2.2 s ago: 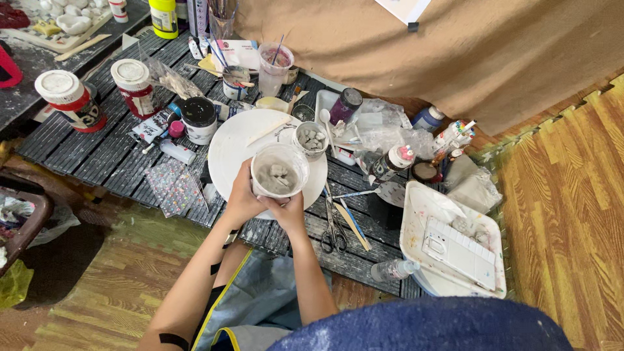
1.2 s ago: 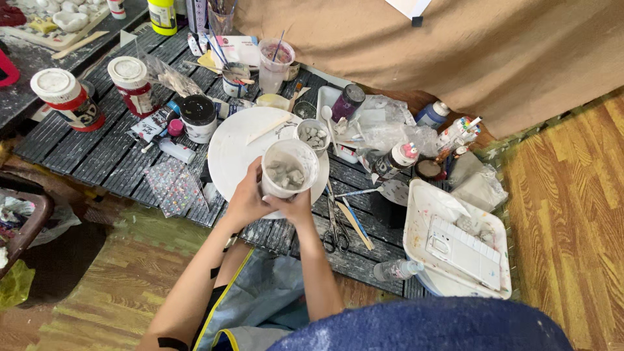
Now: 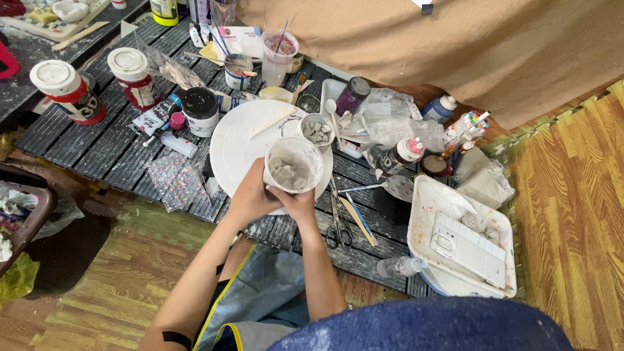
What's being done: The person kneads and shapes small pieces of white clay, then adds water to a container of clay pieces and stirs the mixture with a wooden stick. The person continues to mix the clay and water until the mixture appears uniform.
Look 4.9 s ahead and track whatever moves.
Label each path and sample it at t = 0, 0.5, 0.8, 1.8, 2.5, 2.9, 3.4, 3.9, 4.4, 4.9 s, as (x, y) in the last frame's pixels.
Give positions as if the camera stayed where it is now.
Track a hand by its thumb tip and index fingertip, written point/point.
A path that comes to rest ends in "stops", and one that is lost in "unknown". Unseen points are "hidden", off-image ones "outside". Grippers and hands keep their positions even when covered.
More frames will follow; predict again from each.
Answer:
clear plastic cup of clay and water: (293, 167) (292, 168) (294, 165) (288, 165) (285, 181) (291, 199) (284, 167) (296, 193) (296, 190) (293, 179)
flat wooden stirring knife: (358, 221) (358, 221) (358, 221) (358, 221) (356, 212) (367, 193) (359, 194) (309, 190) (300, 185) (305, 178)
right hand: (269, 188)/(286, 162) (273, 189)/(292, 161) (274, 189)/(290, 159) (335, 213)/(338, 207) (360, 222)/(360, 214) (367, 212)/(374, 193) (360, 216)/(369, 201) (316, 193)/(316, 187) (308, 189)/(309, 187) (322, 179)/(318, 177)

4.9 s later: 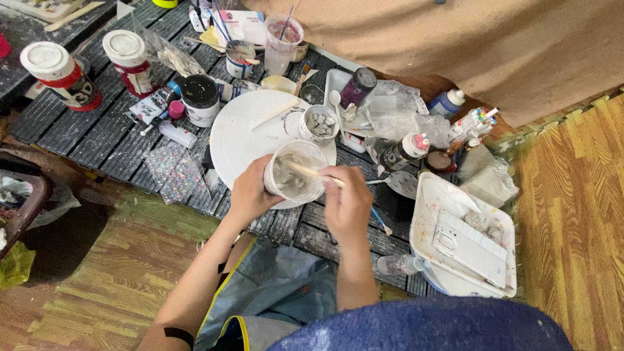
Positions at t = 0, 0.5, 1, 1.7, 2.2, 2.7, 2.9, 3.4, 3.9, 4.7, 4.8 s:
clear plastic cup of clay and water: (296, 172) (297, 183) (288, 190) (293, 192) (295, 168) (291, 156) (296, 159) (299, 170) (293, 189) (291, 191) (289, 196)
flat wooden stirring knife: (312, 173) (301, 175) (296, 185) (301, 192) (294, 182) (299, 172) (304, 175) (307, 188) (303, 209) (299, 205) (295, 204)
sheet of colorful rhinestone stickers: (175, 172) (175, 172) (175, 172) (175, 172) (175, 172) (175, 172) (179, 166) (165, 149) stops
left hand: (288, 194)/(275, 156) (288, 190)/(278, 158) (284, 191)/(278, 160) (287, 192)/(281, 162) (290, 191)/(274, 153) (232, 192)/(221, 169) (187, 203)/(186, 191) (189, 188)/(183, 165) (291, 197)/(273, 159) (283, 193)/(273, 161) (284, 193)/(274, 162)
right hand: (327, 172)/(324, 171) (307, 183)/(307, 177) (309, 176)/(307, 178) (310, 188)/(308, 189) (309, 181)/(307, 179) (302, 165)/(301, 165) (307, 169)/(306, 171) (310, 184)/(307, 186) (301, 209)/(301, 207) (308, 205)/(305, 206) (305, 204)/(302, 204)

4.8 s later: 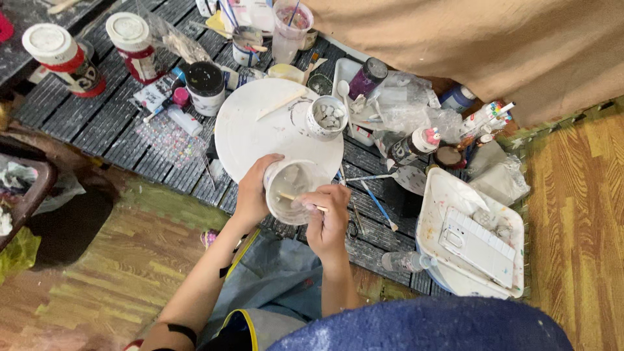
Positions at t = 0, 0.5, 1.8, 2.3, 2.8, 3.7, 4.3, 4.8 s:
clear plastic cup of clay and water: (294, 191) (296, 190) (294, 194) (292, 200) (292, 189) (295, 164) (292, 149) (288, 150)
flat wooden stirring knife: (301, 201) (298, 203) (301, 189) (294, 197) (321, 196) (311, 183) (311, 168) (309, 172)
left hand: (289, 188)/(280, 156) (289, 191)/(278, 159) (287, 190)/(277, 159) (294, 205)/(285, 163) (297, 194)/(287, 162) (296, 190)/(283, 150) (295, 190)/(286, 148) (296, 184)/(287, 147)
right hand: (311, 201)/(308, 201) (323, 213)/(318, 214) (307, 198)/(305, 197) (296, 207)/(295, 207) (346, 207)/(338, 208) (316, 183)/(314, 183) (320, 161)/(320, 155) (306, 172)/(309, 168)

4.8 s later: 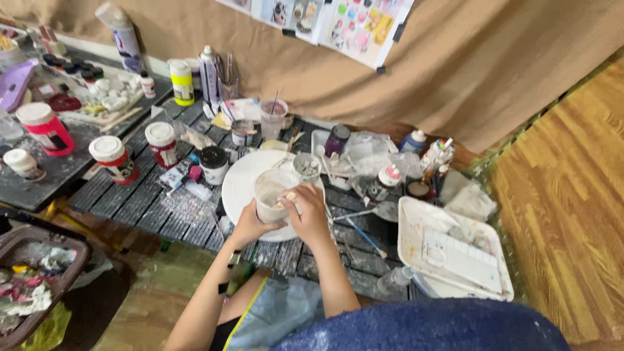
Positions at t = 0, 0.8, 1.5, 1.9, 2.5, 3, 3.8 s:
flat wooden stirring knife: (287, 200) (281, 198) (286, 184) (287, 183) (275, 212) (283, 203) (287, 181)
right hand: (284, 200)/(286, 198) (283, 193)/(285, 190) (290, 181)/(291, 179) (286, 186)/(288, 185) (276, 206)/(278, 201) (286, 199)/(284, 197) (290, 179)/(290, 176)

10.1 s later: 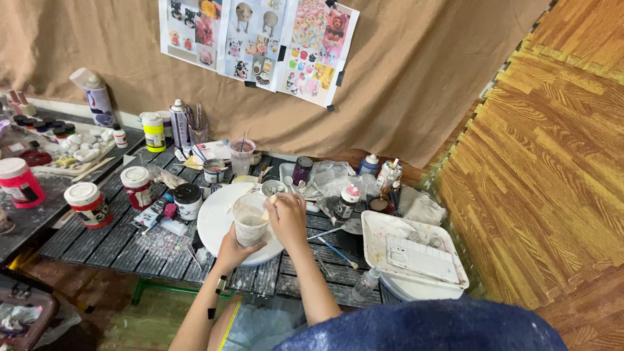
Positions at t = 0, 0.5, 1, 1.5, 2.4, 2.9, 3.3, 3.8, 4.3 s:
flat wooden stirring knife: (268, 208) (263, 208) (264, 211) (254, 219) (252, 218) (257, 215) (257, 220) (252, 211) (265, 214)
right hand: (267, 204)/(270, 204) (261, 220)/(265, 218) (264, 211)/(265, 204) (254, 217)/(256, 210) (251, 215)/(254, 213) (263, 209)/(265, 211) (258, 216)/(261, 213) (252, 218)/(255, 216) (266, 205)/(266, 206)

